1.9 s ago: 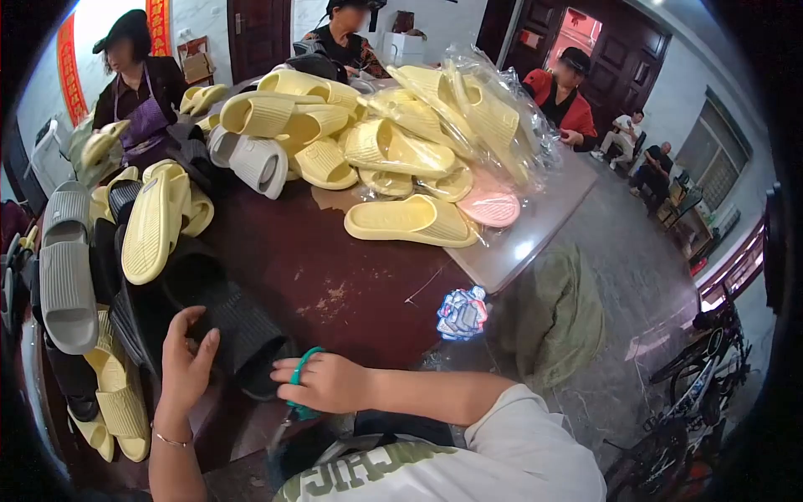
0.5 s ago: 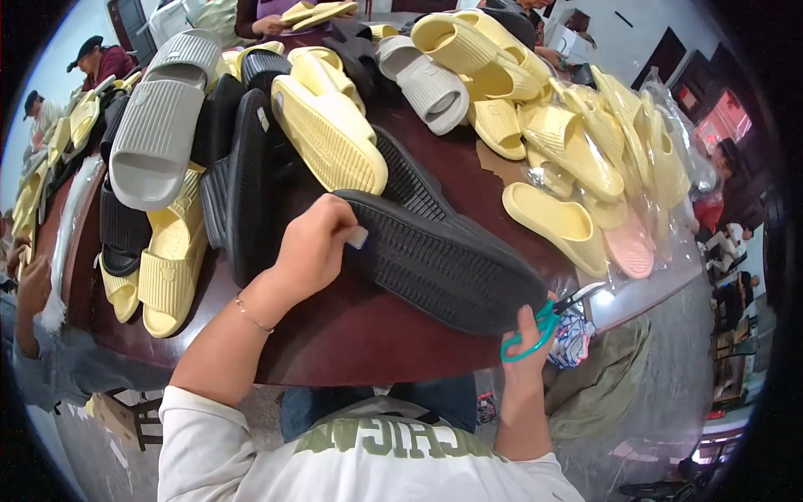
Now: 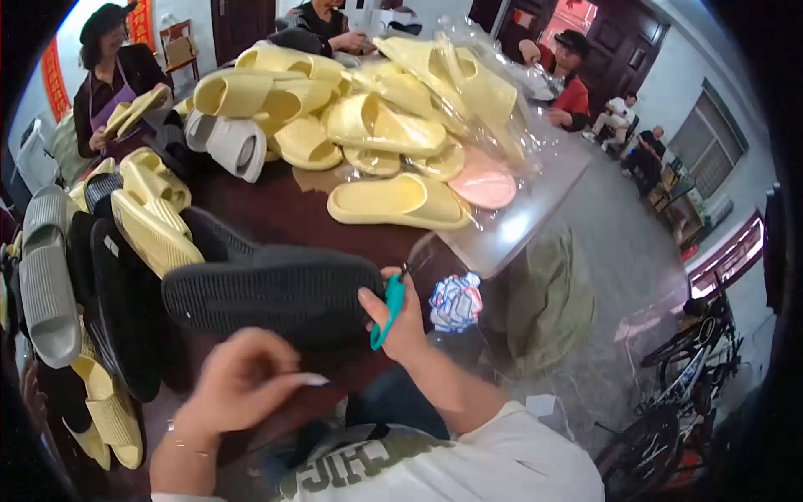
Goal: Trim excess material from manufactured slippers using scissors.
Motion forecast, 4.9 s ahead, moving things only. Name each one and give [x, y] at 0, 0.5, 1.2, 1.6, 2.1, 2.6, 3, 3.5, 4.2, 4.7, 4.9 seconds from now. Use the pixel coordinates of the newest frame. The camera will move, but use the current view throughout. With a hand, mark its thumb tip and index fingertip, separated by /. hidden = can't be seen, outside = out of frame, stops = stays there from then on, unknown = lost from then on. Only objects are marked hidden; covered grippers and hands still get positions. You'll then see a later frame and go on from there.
teal-handled scissors: [394, 296] [392, 286] [414, 301] [438, 317] [441, 317] [442, 316] [441, 315] [426, 321] [381, 287] [415, 304] [428, 311]
pair of black slippers: [274, 289] [272, 284] [276, 293] [271, 318] [277, 336] [264, 346] [266, 346] [268, 351] [256, 326] [236, 304] [274, 342]
pair of yellow slippers: [156, 220] [156, 220] [156, 220] [144, 222] [154, 251] stops
small blue-and-white sticker: hidden hidden hidden [289, 321] [287, 341] [275, 353] [275, 354] [213, 353] hidden hidden hidden
left hand: [301, 380]/[285, 364] [469, 294]/[471, 278] [207, 258]/[209, 235] [179, 296]/[169, 267] [244, 336]/[251, 306] [261, 351]/[264, 343] [262, 356]/[266, 348] [202, 345]/[190, 334] [468, 299]/[475, 275] [451, 316]/[477, 287] [204, 198]/[213, 169]
right hand: [360, 293]/[377, 277] [351, 288]/[377, 269] [379, 315]/[387, 283] [404, 338]/[417, 301] [410, 339]/[420, 301] [410, 335]/[418, 298] [410, 334]/[419, 300] [393, 335]/[404, 303] [344, 308]/[362, 283] [370, 314]/[386, 287] [391, 317]/[409, 282]

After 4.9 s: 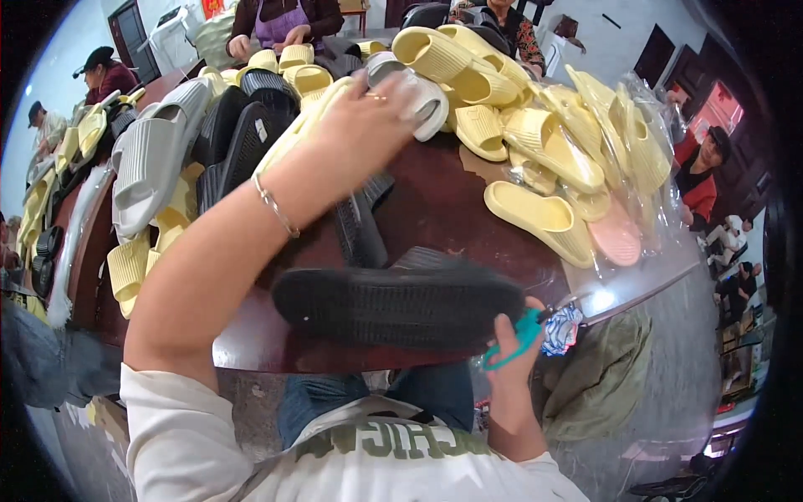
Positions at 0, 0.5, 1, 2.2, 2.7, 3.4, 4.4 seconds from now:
teal-handled scissors: [529, 326] [559, 339] [543, 322] [352, 227] [325, 200] [446, 212] [442, 228]
pair of black slippers: [391, 289] [426, 231] [341, 276] [68, 241] [86, 251] [95, 256] [95, 256]
pair of yellow slippers: [307, 123] [307, 123] [307, 123] [307, 123] [306, 178] [425, 268] [422, 275]
left hand: [386, 133]/[405, 113] [318, 167]/[316, 129] [244, 272]/[213, 240] [75, 311]/[65, 318] [102, 285]/[80, 280] [295, 234]/[272, 205] [336, 271]/[335, 263]
right hand: [498, 317]/[524, 294] [526, 327]/[553, 316] [527, 325]/[537, 295] [332, 242]/[347, 201] [324, 225]/[338, 184] [418, 269]/[422, 245] [506, 278]/[471, 262]

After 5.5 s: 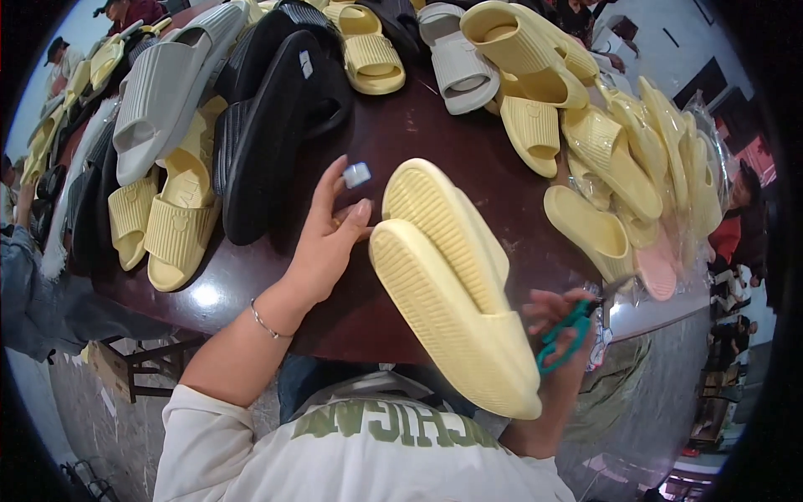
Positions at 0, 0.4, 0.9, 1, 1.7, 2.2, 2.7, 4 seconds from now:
teal-handled scissors: [577, 320] [538, 314] [574, 311] [550, 293] [569, 291] [572, 306] [571, 303] [543, 270]
pair of yellow slippers: [452, 289] [427, 296] [381, 208] [374, 200] [401, 220] [424, 280] [440, 272] [447, 251]
small blue-and-white sticker: [356, 174] [354, 173] [222, 158] [229, 160] [238, 148] [426, 259] hidden hidden
small blue-and-white sticker: hidden hidden hidden hidden hidden [424, 283] [441, 270] [578, 391]
left hand: [370, 205]/[341, 159] [365, 195]/[337, 143] [245, 167]/[206, 138] [244, 171]/[207, 140] [261, 164]/[212, 132] [417, 270]/[435, 250] [422, 270]/[430, 256] [561, 381]/[582, 378]
right hand: [573, 319]/[565, 291] [514, 333]/[520, 294] [575, 303]/[577, 281] [525, 277]/[551, 263] [554, 276]/[561, 270] [559, 297]/[565, 279] [559, 290]/[564, 276] [528, 259]/[537, 260]

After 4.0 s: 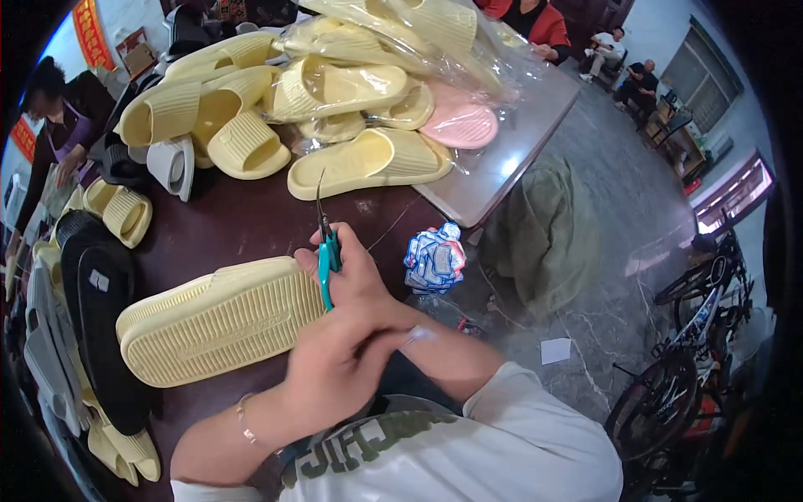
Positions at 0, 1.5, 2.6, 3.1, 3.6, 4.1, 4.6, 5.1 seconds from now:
teal-handled scissors: [326, 248] [349, 255] [342, 266] [356, 271] [397, 293] [411, 335] [460, 270] [475, 254]
pair of yellow slippers: [223, 321] [202, 330] [227, 355] [168, 361] [97, 396] [62, 413] [110, 466] [110, 466]
left hand: [393, 340]/[407, 323] [284, 320]/[285, 276] [189, 397]/[154, 372] [159, 474]/[118, 479] unknown
right hand: [297, 258]/[318, 244] [326, 250]/[334, 240] [313, 274]/[325, 245] [332, 260]/[331, 239] [401, 305]/[397, 276] [415, 333]/[399, 309] [457, 280]/[446, 252] [458, 249]/[465, 229]

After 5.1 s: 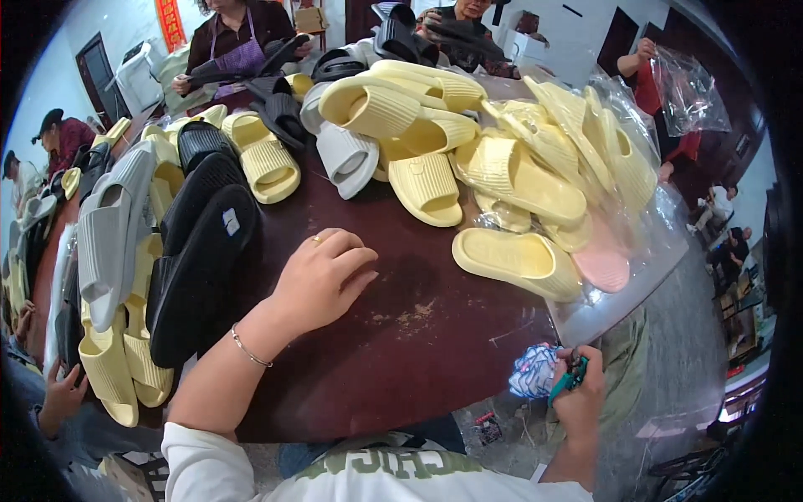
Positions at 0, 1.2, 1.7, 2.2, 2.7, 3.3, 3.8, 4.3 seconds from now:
teal-handled scissors: [570, 375] [462, 85] [451, 97] [413, 130] [439, 192] [449, 314] [444, 320] [521, 357]
pair of yellow slippers: [389, 113] [389, 113] [380, 118] [347, 215] [264, 342] [310, 306] [331, 257] [294, 291]
pair of yellow slippers: [424, 83] [412, 83] [394, 86] [344, 103] [345, 163] [429, 219] stops
pair of yellow slippers: [424, 186] [424, 186] [434, 188] [386, 284] [318, 394] [320, 373] [310, 312] [310, 312]
pair of light grey slippers: [341, 148] [341, 148] [335, 146] [298, 184] [247, 252] [251, 264] stops
small blue-and-white sticker: hidden hidden hidden hidden hidden hidden [423, 239] [400, 283]
left hand: [367, 275]/[370, 258] [387, 199]/[401, 162] [397, 174]/[400, 160] [357, 244]/[360, 214] [298, 401]/[290, 347] [342, 445]/[344, 409] [309, 406]/[279, 358] [293, 344]/[248, 265]
right hand: [558, 366]/[573, 353] [460, 87]/[474, 73] [461, 104]/[460, 81] [420, 155]/[420, 117] [415, 219]/[435, 166] [445, 343]/[451, 294] [439, 329]/[449, 299] [468, 364]/[508, 326]

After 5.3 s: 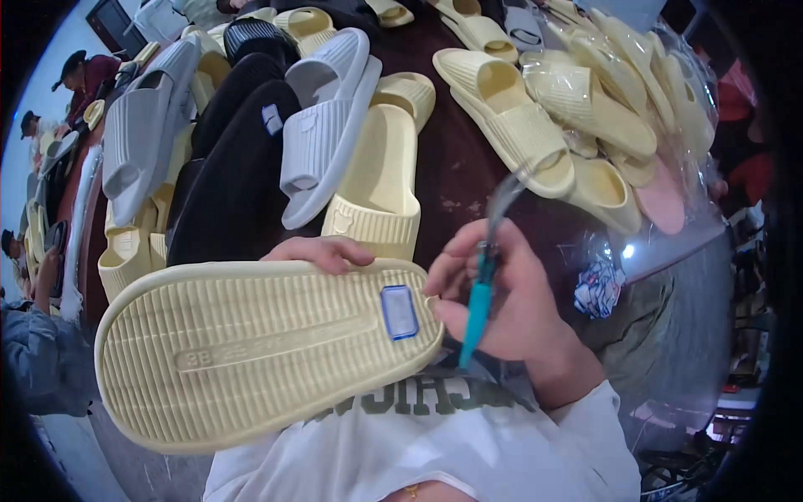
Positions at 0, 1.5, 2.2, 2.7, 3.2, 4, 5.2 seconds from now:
teal-handled scissors: [482, 282] [602, 287] [510, 290] [486, 290] [499, 294] [515, 295] [420, 222]
pair of yellow slippers: [266, 351] [308, 206] [305, 298] [313, 328] [311, 326] [285, 306] hidden
left hand: [286, 293]/[327, 271] [311, 303]/[312, 253] [244, 352]/[235, 281] [245, 364]/[239, 297] [245, 359]/[239, 294] [212, 354]/[201, 286] [131, 235]/[142, 204]
right hand: [439, 316]/[462, 246] [607, 301]/[616, 276] [487, 312]/[512, 239] [476, 323]/[485, 243] [480, 329]/[493, 250] [483, 315]/[497, 257] [422, 249]/[431, 197]

